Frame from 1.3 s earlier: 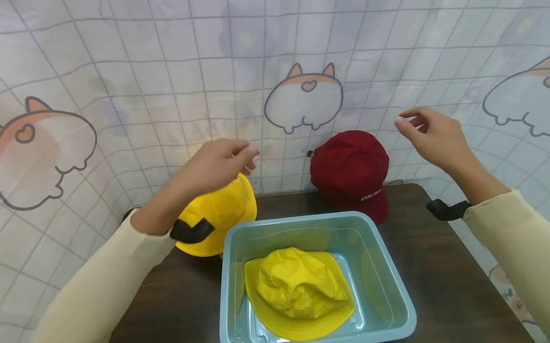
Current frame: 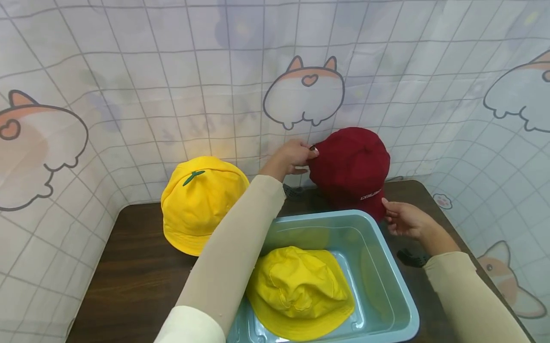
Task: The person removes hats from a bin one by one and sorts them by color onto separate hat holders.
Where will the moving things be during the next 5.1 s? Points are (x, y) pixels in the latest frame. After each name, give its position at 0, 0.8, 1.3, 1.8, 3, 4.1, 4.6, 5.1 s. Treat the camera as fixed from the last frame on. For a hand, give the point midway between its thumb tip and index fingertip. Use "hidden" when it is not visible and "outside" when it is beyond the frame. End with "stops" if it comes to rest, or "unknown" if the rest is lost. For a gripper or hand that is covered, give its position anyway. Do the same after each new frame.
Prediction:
left hand: (316, 155) (315, 161) (314, 161) (305, 132) (226, 232) (232, 248) stops
right hand: (375, 201) (367, 206) (365, 207) (393, 172) (288, 258) (294, 276) (297, 271) (301, 260)

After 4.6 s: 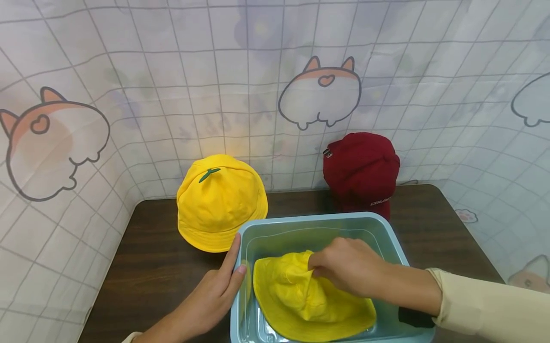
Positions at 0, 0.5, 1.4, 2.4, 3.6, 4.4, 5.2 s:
plain yellow bucket hat: (311, 294) (313, 291) (312, 240) (228, 154) (218, 189) stops
left hand: (244, 245) (244, 245) (245, 245) (241, 246) (241, 246) (216, 228) (171, 187)
right hand: (310, 272) (314, 261) (327, 197) (239, 103) (212, 153) (230, 130) (271, 170)

